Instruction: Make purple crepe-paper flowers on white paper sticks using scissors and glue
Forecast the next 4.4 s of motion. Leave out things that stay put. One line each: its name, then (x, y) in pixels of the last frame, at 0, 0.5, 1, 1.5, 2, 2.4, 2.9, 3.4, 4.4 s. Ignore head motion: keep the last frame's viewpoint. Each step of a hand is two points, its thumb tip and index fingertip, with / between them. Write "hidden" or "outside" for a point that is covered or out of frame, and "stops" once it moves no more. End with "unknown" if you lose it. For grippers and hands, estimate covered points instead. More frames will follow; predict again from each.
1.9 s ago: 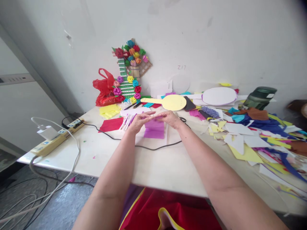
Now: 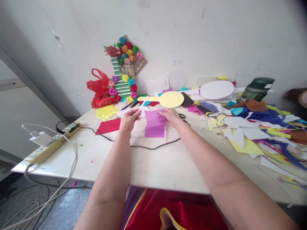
purple crepe paper sheet: (155, 123) (155, 125) (154, 125) (154, 126) (154, 126) (153, 126) stops
white paper stick: (143, 104) (148, 108) (152, 113) (153, 113) (151, 114) (149, 112) stops
left hand: (141, 112)/(140, 111) (144, 113)/(143, 115) (147, 117)/(145, 117) (148, 118)/(145, 118) (145, 114)/(145, 112) stops

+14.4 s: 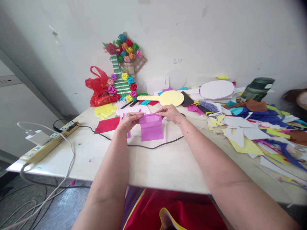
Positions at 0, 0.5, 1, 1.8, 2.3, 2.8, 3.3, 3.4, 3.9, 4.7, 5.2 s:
purple crepe paper sheet: (152, 127) (151, 128) (152, 127) (154, 127) (154, 127) (155, 127) (157, 129) (157, 129) (157, 127) (161, 127) (160, 126)
left hand: (141, 116)/(142, 114) (142, 116)/(144, 113) (144, 118)/(144, 115) (147, 117)/(146, 113) (149, 117)/(148, 113) (150, 118)/(150, 114) (151, 120)/(152, 118) (152, 121)/(152, 120) (152, 119)/(152, 119) (154, 117)/(152, 117) (154, 119)/(152, 120)
right hand: (156, 114)/(156, 113) (156, 115)/(155, 114) (156, 115)/(156, 114) (156, 113)/(156, 114) (156, 115)/(158, 118) (155, 117)/(161, 119) (155, 119)/(159, 121) (155, 120)/(159, 121) (156, 111)/(159, 116) stops

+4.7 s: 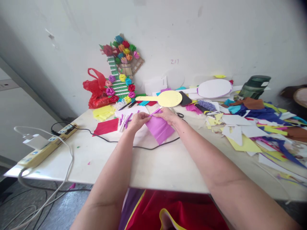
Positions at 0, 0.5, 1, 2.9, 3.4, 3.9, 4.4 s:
left hand: (152, 118)/(150, 118) (153, 120)/(150, 121) (152, 120)/(153, 120) (152, 120)/(150, 120) (155, 122)/(153, 120) (153, 123)/(154, 122) (153, 125)/(154, 124)

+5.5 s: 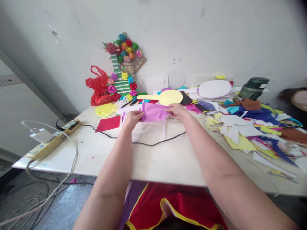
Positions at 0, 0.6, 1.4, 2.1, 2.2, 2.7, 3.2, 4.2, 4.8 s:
purple crepe paper sheet: (154, 112) (154, 112) (142, 113) (143, 113) stops
white paper stick: (142, 115) (140, 112) (135, 110) (137, 112) (138, 112) (140, 113) (140, 113) (141, 116) (143, 116)
black-handled scissors: (179, 114) (179, 114) (179, 114) (173, 112) (173, 112) (179, 110) (185, 115) (191, 116) (191, 116)
white hot glue gun: hidden hidden (169, 116) (169, 116) (169, 116) (169, 116) (169, 116) (167, 106) (162, 104)
left hand: (146, 113)/(144, 114) (143, 113)/(141, 113) (138, 112)/(137, 112) (141, 113)/(139, 112) (141, 113)/(140, 113) (143, 113)/(141, 113) (143, 114)/(141, 114) (143, 114)/(142, 115) (143, 114)/(144, 114)
right hand: (164, 111)/(166, 110) (165, 107)/(168, 109) (173, 113)/(175, 111) (178, 111)/(180, 109) (176, 112)/(179, 109) (180, 111)/(180, 108) (186, 110)/(187, 108) (166, 112)/(169, 110) (160, 109)/(162, 113)

